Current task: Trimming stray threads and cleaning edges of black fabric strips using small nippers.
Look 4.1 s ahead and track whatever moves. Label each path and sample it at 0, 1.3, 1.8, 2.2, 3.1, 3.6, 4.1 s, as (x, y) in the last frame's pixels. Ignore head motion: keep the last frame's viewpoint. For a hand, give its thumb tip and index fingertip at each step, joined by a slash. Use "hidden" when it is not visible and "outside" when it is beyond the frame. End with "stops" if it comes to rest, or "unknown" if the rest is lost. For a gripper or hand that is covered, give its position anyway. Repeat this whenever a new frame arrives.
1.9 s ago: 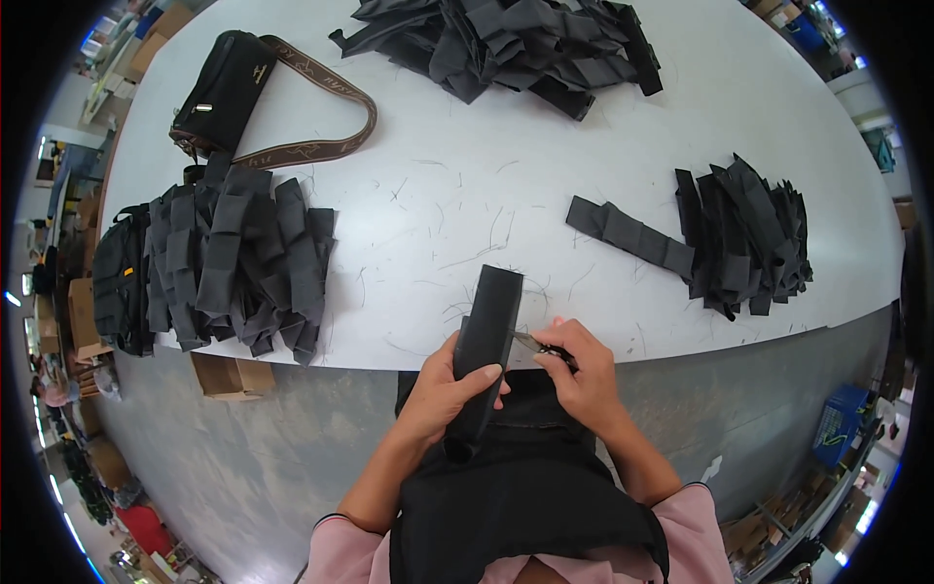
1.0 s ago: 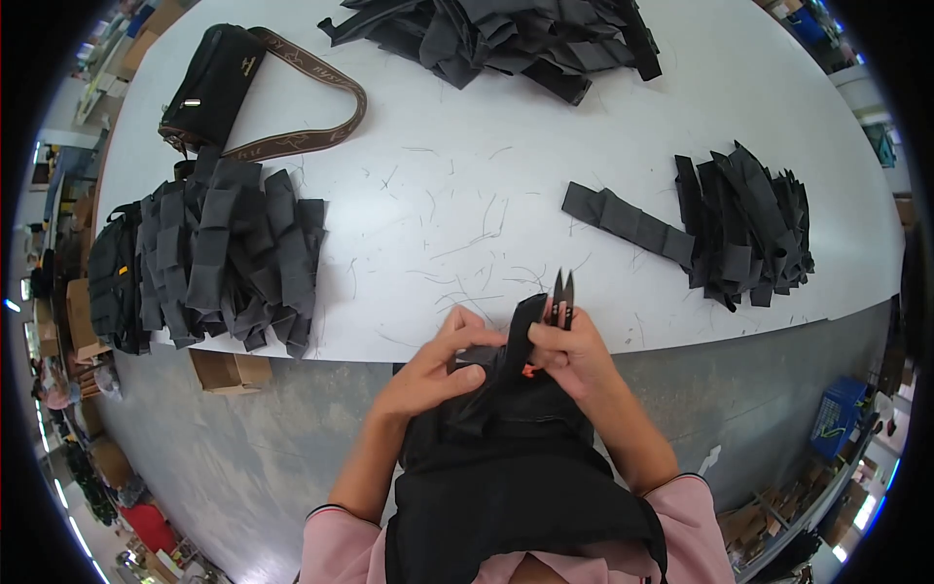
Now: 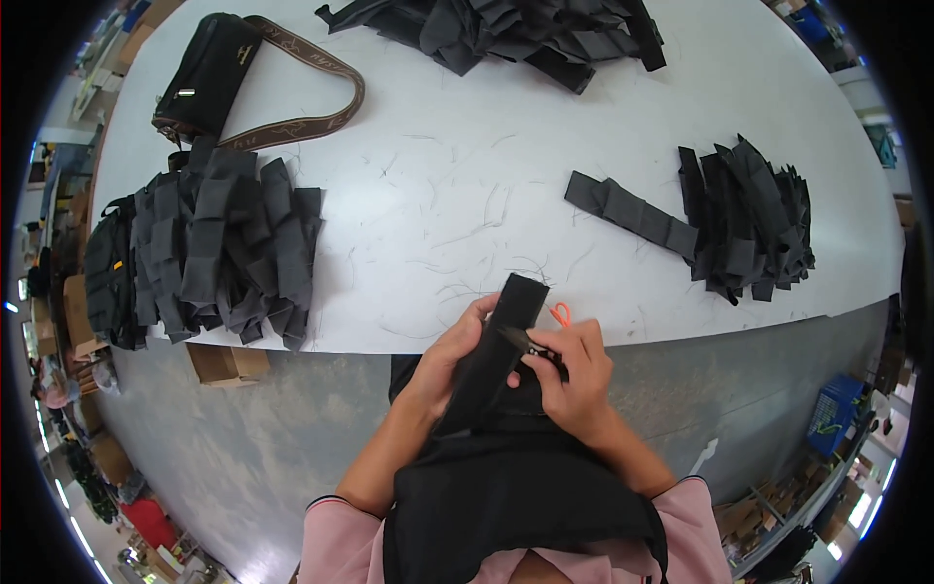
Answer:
black fabric strip: (492, 355) (494, 322) (480, 307) (481, 308) (495, 293) (491, 318) (490, 326)
thread nippers with orange loop: (531, 346) (561, 302) (571, 317) (561, 305) (543, 265) (560, 296) (534, 311)
left hand: (473, 312)/(510, 301) (509, 346)/(519, 304) (500, 327)/(504, 284) (498, 327)/(508, 285) (525, 328)/(476, 241) (503, 311)/(504, 296) (503, 317)/(503, 307)
right hand: (535, 347)/(535, 331) (543, 313)/(549, 306) (556, 322)/(576, 298) (547, 312)/(560, 293) (518, 273)/(516, 268) (538, 299)/(550, 278) (543, 321)/(542, 301)

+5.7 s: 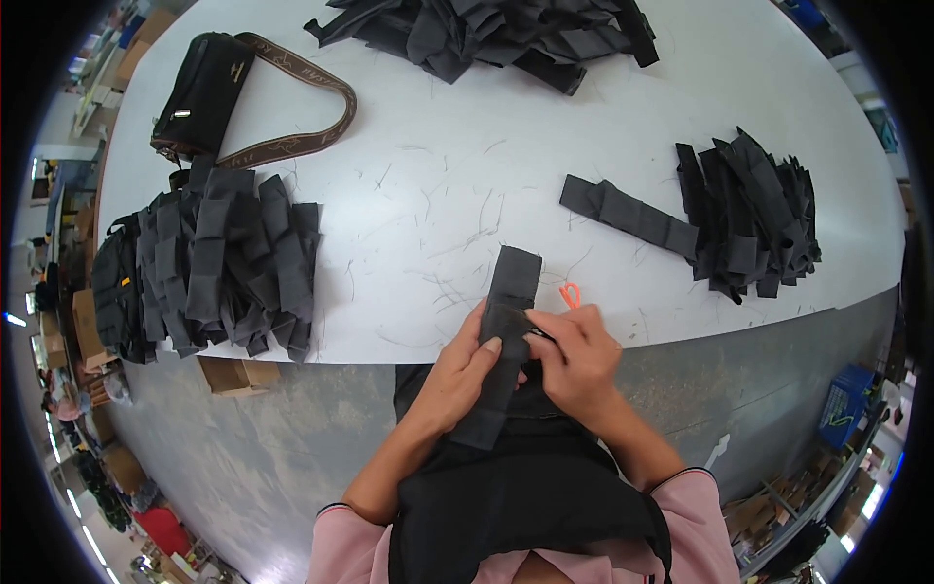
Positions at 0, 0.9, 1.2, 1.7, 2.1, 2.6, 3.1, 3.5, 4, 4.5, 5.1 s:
black fabric strip: (501, 342) (500, 333) (483, 330) (486, 335) (495, 337) (505, 339) (493, 333) (480, 309) (457, 313) (468, 331) (459, 322)
thread nippers with orange loop: (537, 331) (559, 307) (549, 328) (549, 321) (536, 331) (530, 338) (533, 294) (498, 339) (537, 343) (521, 358) (504, 356)
left hand: (495, 340)/(497, 300) (503, 350)/(501, 318) (488, 344)/(488, 306) (492, 348)/(492, 311) (499, 356)/(490, 308) (504, 364)/(497, 316) (497, 349)/(495, 316) (489, 355)/(470, 308) (461, 327)/(465, 294) (453, 332)/(477, 314) (471, 346)/(438, 286)
right hand: (540, 334)/(539, 315) (524, 316)/(529, 302) (546, 333)/(555, 309) (545, 326)/(549, 308) (531, 328)/(530, 304) (533, 338)/(519, 308) (533, 309)/(533, 285) (490, 349)/(493, 335) (528, 355)/(537, 333) (510, 363)/(514, 343) (510, 366)/(515, 345)

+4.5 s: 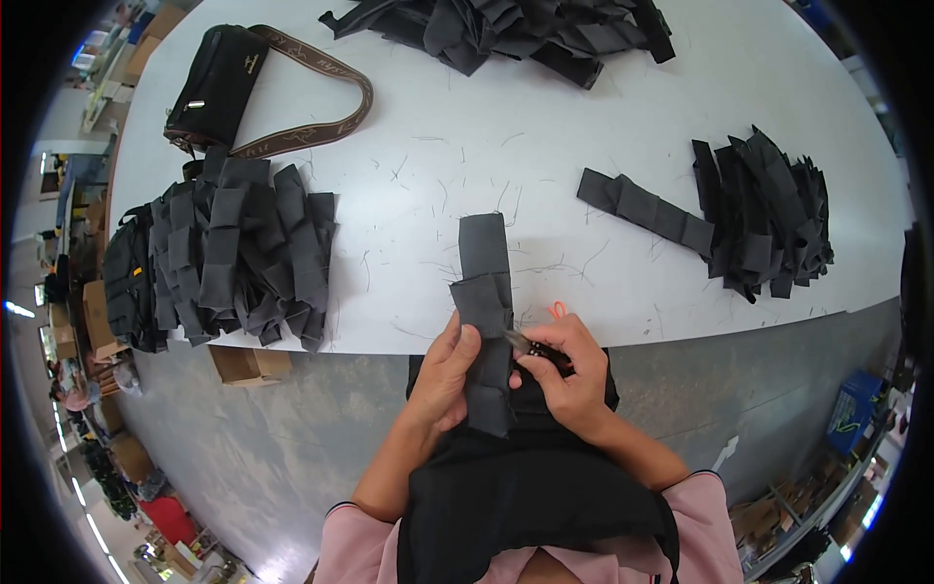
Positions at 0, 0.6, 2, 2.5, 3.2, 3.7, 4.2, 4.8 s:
thread nippers with orange loop: (537, 349) (521, 347) (509, 357) (511, 346) (515, 350) (520, 353) (503, 352) (523, 337)
left hand: (470, 321)/(494, 305) (488, 336)/(455, 276) (470, 340)/(457, 286) (472, 333)/(462, 283) (470, 337)/(461, 287) (469, 338)/(461, 291) (480, 358)/(482, 309) (479, 352)/(478, 305)
right hand: (526, 355)/(531, 334) (526, 357)/(532, 336) (527, 370)/(524, 346) (526, 357)/(526, 338) (532, 361)/(529, 341) (522, 362)/(524, 344) (521, 358)/(507, 337) (526, 346)/(522, 324)

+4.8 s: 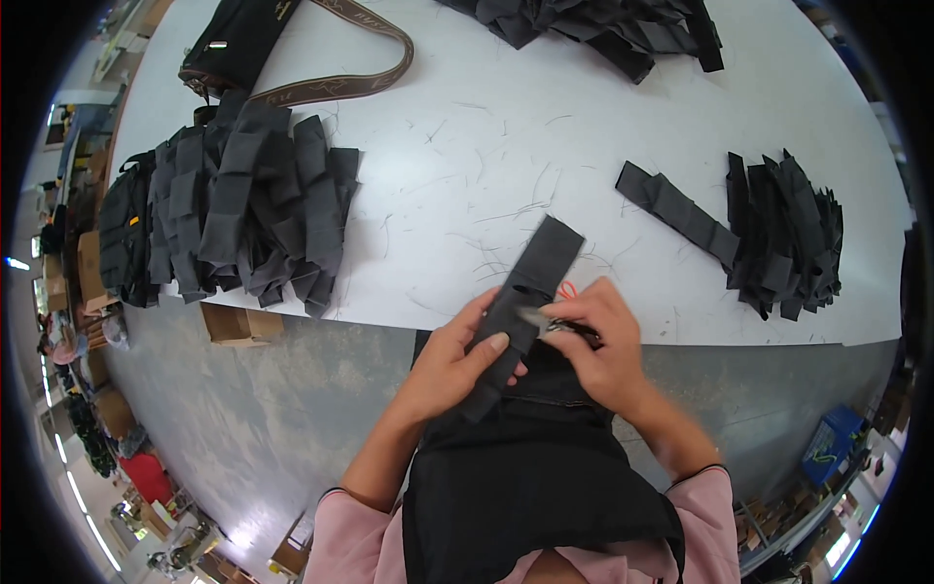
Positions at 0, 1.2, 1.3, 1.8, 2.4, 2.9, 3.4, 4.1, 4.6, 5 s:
black fabric strip: (518, 310) (482, 263) (473, 252) (472, 249) (471, 248) (480, 254) (457, 250) (467, 264) (473, 252) (479, 254)
thread nippers with orange loop: (555, 324) (602, 317) (567, 337) (531, 359) (530, 369) (510, 369) (564, 370) (547, 367) (505, 391) (550, 378)
left hand: (504, 335)/(505, 286) (474, 267)/(477, 238) (462, 253)/(469, 227) (456, 246)/(465, 221) (456, 248)/(466, 223) (462, 254)/(474, 230) (432, 249)/(459, 229) (448, 262)/(486, 248) (460, 249)/(467, 222) (471, 255)/(475, 230)
right hand: (555, 334)/(556, 311) (549, 325)/(560, 312) (546, 346)/(557, 322) (540, 370)/(539, 348) (534, 379)/(539, 355) (526, 380)/(525, 365) (550, 381)/(553, 355) (532, 375)/(537, 352) (518, 377)/(510, 364) (533, 385)/(543, 356)

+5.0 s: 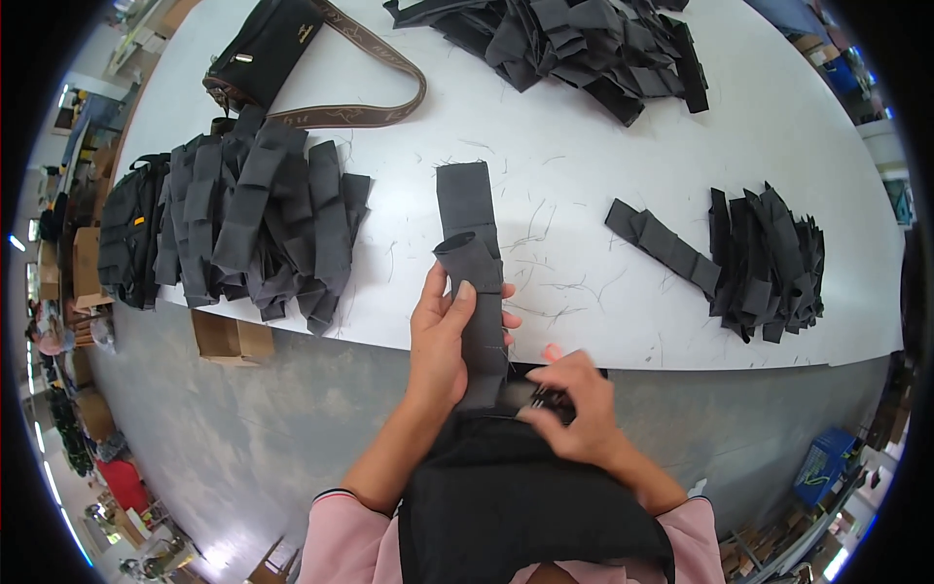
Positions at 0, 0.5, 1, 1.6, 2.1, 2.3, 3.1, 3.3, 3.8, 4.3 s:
black fabric strip: (477, 280) (477, 288) (487, 295) (491, 297) (498, 302) (503, 328) (503, 360) (490, 367) (493, 371) (502, 371)
thread nippers with orange loop: (541, 397) (523, 371) (538, 381) (507, 378) (539, 373) (548, 361) (542, 289) (568, 350) (557, 358) (537, 356)
left hand: (470, 281)/(474, 259) (470, 288)/(472, 262) (479, 293)/(481, 268) (479, 297)/(485, 271) (480, 297)/(488, 274) (490, 328)/(489, 292) (511, 368)/(487, 358) (499, 357)/(485, 344) (501, 360)/(491, 347) (515, 372)/(496, 352)
right hand: (525, 405)/(534, 376) (535, 381)/(537, 361) (543, 390)/(544, 370) (517, 389)/(520, 370) (531, 383)/(540, 361) (537, 362)/(535, 334) (531, 296)/(530, 288) (551, 356)/(561, 330) (553, 372)/(565, 352) (537, 367)/(545, 350)

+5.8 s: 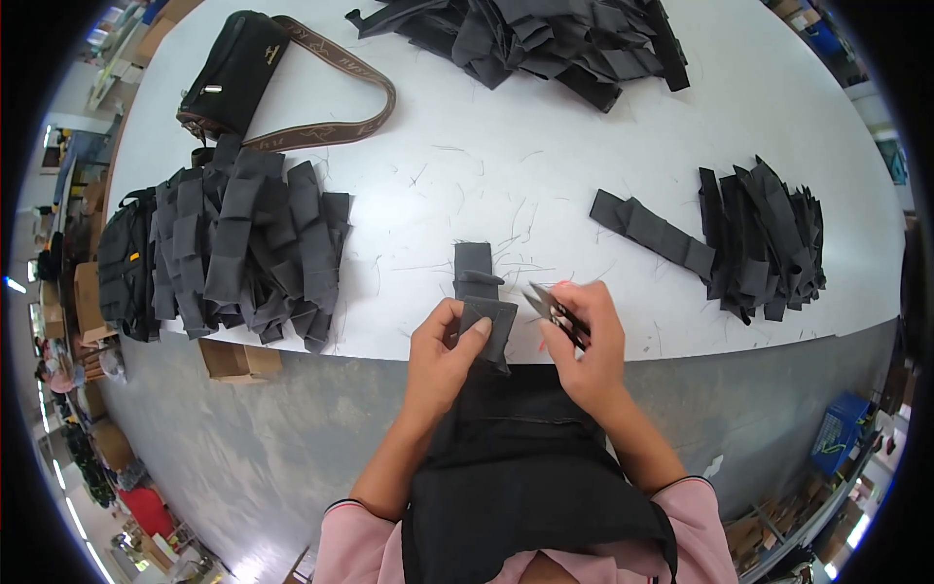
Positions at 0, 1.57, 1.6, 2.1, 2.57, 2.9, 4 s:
black fabric strip: (483, 310) (490, 325) (489, 326) (488, 327) (495, 336) (503, 345) (507, 343)
thread nippers with orange loop: (556, 314) (531, 341) (530, 341) (526, 345) (537, 344) (535, 345) (544, 346)
left hand: (487, 323)/(484, 323) (501, 340)/(496, 341) (500, 341)/(496, 341) (500, 346)/(497, 344) (500, 352)/(498, 351) (507, 364)/(502, 363) (513, 365)/(506, 365)
right hand: (541, 324)/(552, 299) (526, 348)/(533, 327) (526, 348)/(533, 327) (526, 352)/(531, 334) (552, 352)/(555, 332) (548, 356)/(543, 334) (556, 359)/(557, 340)

